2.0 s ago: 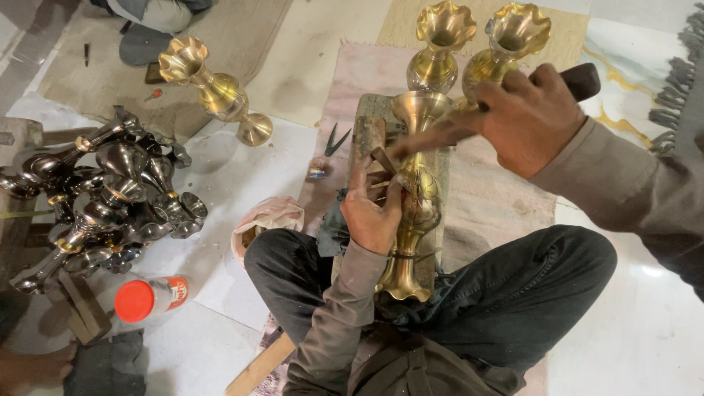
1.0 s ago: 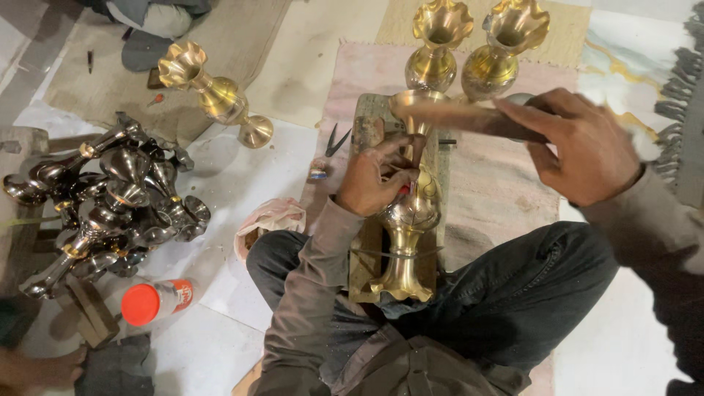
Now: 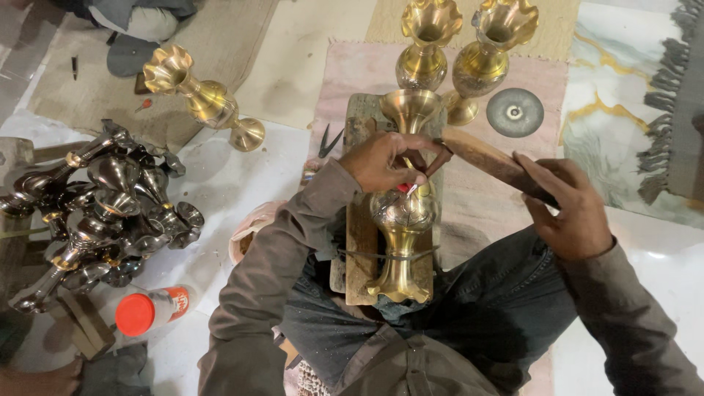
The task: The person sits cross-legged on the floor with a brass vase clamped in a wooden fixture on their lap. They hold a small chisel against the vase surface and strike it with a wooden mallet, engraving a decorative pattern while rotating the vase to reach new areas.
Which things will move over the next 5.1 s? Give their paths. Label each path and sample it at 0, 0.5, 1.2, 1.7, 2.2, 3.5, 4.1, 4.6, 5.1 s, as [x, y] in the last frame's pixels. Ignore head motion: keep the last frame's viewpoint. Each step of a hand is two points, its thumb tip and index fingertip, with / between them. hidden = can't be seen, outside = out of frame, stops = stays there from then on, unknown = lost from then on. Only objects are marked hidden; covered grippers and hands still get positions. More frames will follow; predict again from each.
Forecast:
small engraving chisel: [431, 171] [437, 176] [433, 174] [438, 175] [448, 185] [447, 202] [446, 200] [446, 202] [441, 182]
wooden stick mallet: [506, 172] [514, 177] [481, 211] [500, 209] [515, 199] [519, 220] [567, 233] [559, 224] [549, 194]
left hand: [425, 184]/[444, 148] [425, 190]/[452, 161] [422, 191]/[443, 150] [426, 190]/[454, 158] [429, 198]/[458, 170] [429, 206]/[462, 193] [424, 206]/[458, 190] [426, 208]/[458, 192] [429, 195]/[453, 171]
right hand: [525, 200]/[518, 158] [527, 207]/[529, 168] [490, 243]/[490, 204] [508, 238]/[507, 197] [533, 236]/[537, 196] [544, 257]/[538, 219] [552, 247]/[585, 226] [545, 245]/[576, 214] [548, 218]/[554, 179]

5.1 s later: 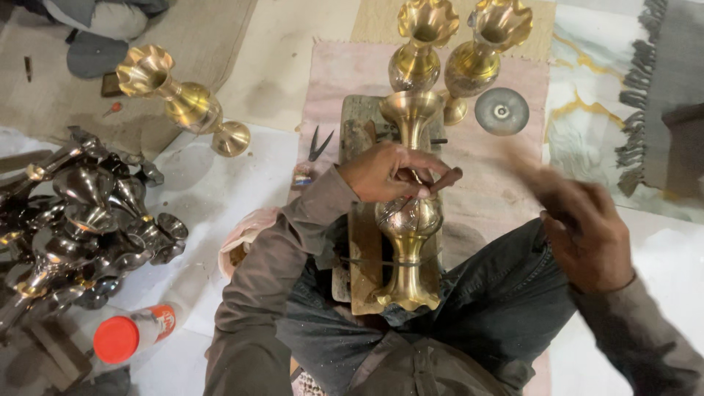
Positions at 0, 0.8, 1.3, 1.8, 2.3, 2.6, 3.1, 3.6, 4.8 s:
small engraving chisel: [441, 184] [423, 169] [423, 171] [425, 171] [425, 171] [424, 172] [424, 174] [428, 182] [428, 184]
wooden stick mallet: [548, 192] [513, 152] [521, 141] [523, 147] [505, 156] [530, 146] [530, 158] [513, 179] [517, 202]
left hand: [429, 197]/[453, 172] [417, 187]/[424, 157] [418, 189]/[429, 155] [419, 187]/[429, 153] [418, 191]/[431, 158] [418, 190]/[429, 159] [416, 194]/[429, 161] [412, 196]/[434, 170] [413, 199]/[435, 167]
right hand: [547, 216]/[553, 178] [548, 174]/[521, 134] [541, 174]/[533, 121] [533, 180]/[525, 130] [546, 185]/[522, 141] [536, 182]/[539, 122] [538, 184]/[529, 146] [546, 202]/[528, 161] [536, 226]/[523, 189]

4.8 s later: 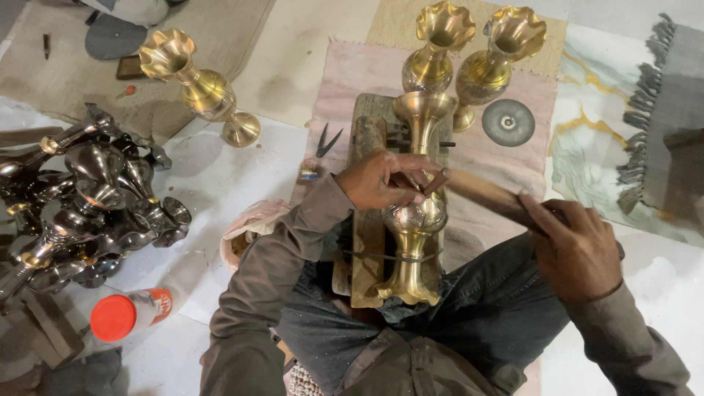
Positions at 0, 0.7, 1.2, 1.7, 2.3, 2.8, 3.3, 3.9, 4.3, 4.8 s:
small engraving chisel: [433, 185] [442, 197] [438, 209] [430, 183] [429, 184] [436, 189] [437, 195] [432, 200] [431, 204] [417, 192]
wooden stick mallet: [519, 209] [569, 195] [526, 223] [519, 219] [519, 203] [523, 194] [550, 201] [579, 202] [523, 210] [523, 212]
left hand: [418, 199]/[442, 169] [422, 207]/[451, 183] [416, 212]/[449, 198] [417, 198]/[437, 165] [420, 203]/[439, 165] [417, 201]/[446, 176] [417, 205]/[446, 180] [413, 206]/[433, 190] [416, 211]/[441, 195] [414, 203]/[428, 189]
right hand: [537, 234]/[526, 196] [545, 228]/[583, 184] [544, 242]/[544, 219] [533, 251]/[536, 211] [540, 225]/[530, 189] [550, 225]/[541, 185] [544, 224]/[560, 180] [559, 228]/[596, 188] [551, 235]/[547, 204] [551, 241]/[541, 202]

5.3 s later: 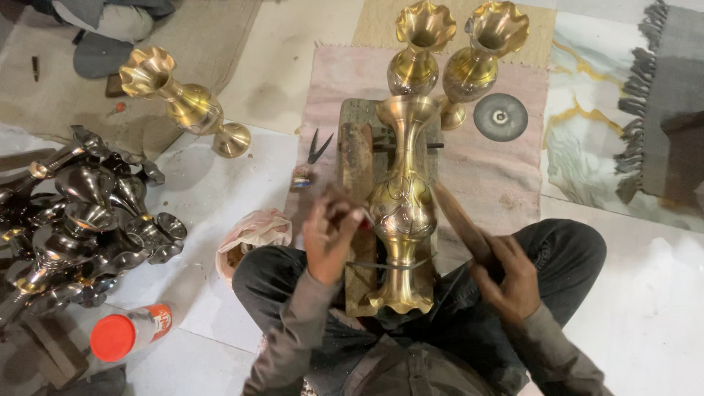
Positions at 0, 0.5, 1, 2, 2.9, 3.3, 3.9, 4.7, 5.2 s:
small engraving chisel: [348, 210] [373, 244] [357, 238] [373, 180] [377, 177] [372, 175] [367, 182] stops
wooden stick mallet: [469, 233] [419, 324] [393, 342] [465, 163] [415, 113] [385, 109] [391, 102] [443, 112] [400, 92]
left hand: [356, 207]/[352, 194] [388, 251]/[381, 237] [365, 244]/[352, 228] [380, 187]/[369, 155] [386, 187]/[379, 171] [384, 188]/[369, 159] [382, 193]/[358, 171] stops
right hand: [477, 267]/[483, 233] [434, 317]/[425, 291] [423, 331]/[413, 307] [496, 182]/[468, 143] [453, 105]/[395, 110] [428, 113]/[371, 103] [421, 110]/[370, 109] [464, 121]/[419, 119] [436, 112]/[371, 92]

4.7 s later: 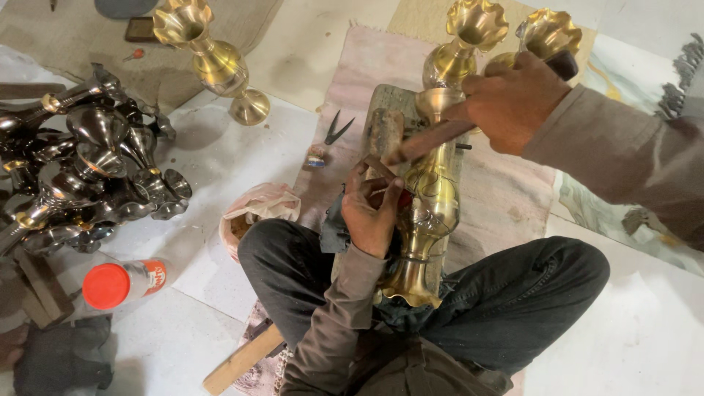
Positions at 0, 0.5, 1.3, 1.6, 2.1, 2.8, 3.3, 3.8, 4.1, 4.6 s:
small engraving chisel: [385, 174] [386, 170] [401, 161] [411, 162] [426, 167] [443, 184] [440, 177] [442, 181] [445, 178] [433, 164]
wooden stick mallet: [475, 113] [439, 86] [486, 91] [492, 98] [524, 121] [555, 189] [528, 200] [535, 187] [531, 180] [531, 151]
left hand: [398, 182]/[371, 158] [399, 182]/[375, 158] [409, 176]/[396, 146] [415, 178]/[406, 142] [423, 185]/[433, 147] [425, 198]/[449, 174] [425, 190]/[444, 170] [427, 193]/[442, 183] [430, 193]/[451, 172] [428, 181]/[439, 153]
right hand: [495, 126]/[449, 117] [472, 112]/[410, 80] [525, 99]/[461, 80] [529, 110]/[475, 80] [546, 150]/[530, 101] [566, 214]/[570, 173] [553, 232]/[546, 187] [557, 225]/[564, 179] [566, 207]/[549, 167] [566, 170]/[535, 136]

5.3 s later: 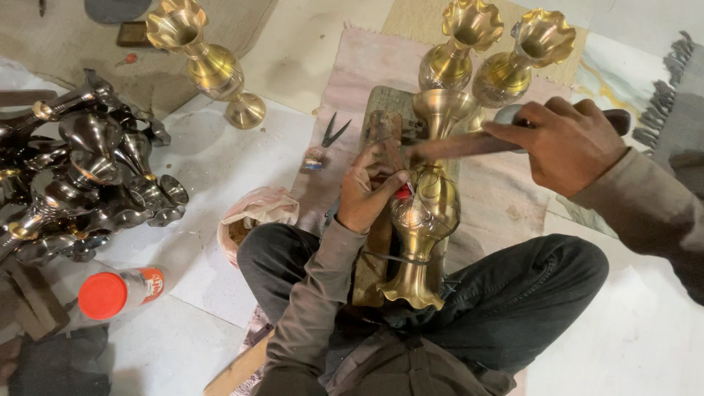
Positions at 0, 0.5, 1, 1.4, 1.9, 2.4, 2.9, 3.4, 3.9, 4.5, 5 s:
brass vase with fluted rim: [427, 200] [427, 200] [427, 200] [427, 200] [422, 196] [417, 196] [411, 197] [424, 200] stops
small engraving chisel: [397, 163] [395, 162] [393, 162] [385, 166] [368, 225] [374, 241] [371, 229] [399, 179] [396, 179] [395, 188] [394, 197]
wooden stick mallet: [512, 137] [472, 92] [437, 75] [477, 98] [438, 254] [421, 258] [426, 259] [505, 161] [500, 131] [474, 118] [477, 142]
left hand: [403, 176]/[391, 143] [404, 175]/[390, 143] [403, 177]/[387, 148] [395, 175]/[372, 145] [379, 234]/[362, 213] [380, 244]/[366, 223] [380, 237]/[363, 213] [410, 190]/[389, 160] [409, 191]/[387, 159] [409, 197]/[390, 173] [411, 203]/[401, 193]
right hand: [534, 144]/[489, 124] [501, 104]/[444, 82] [468, 95]/[420, 55] [509, 110]/[457, 89] [429, 293]/[441, 264] [413, 308]/[422, 280] [422, 310]/[424, 278] [525, 201]/[522, 147] [522, 140]/[490, 109] [499, 132]/[448, 101] [499, 149]/[439, 130]

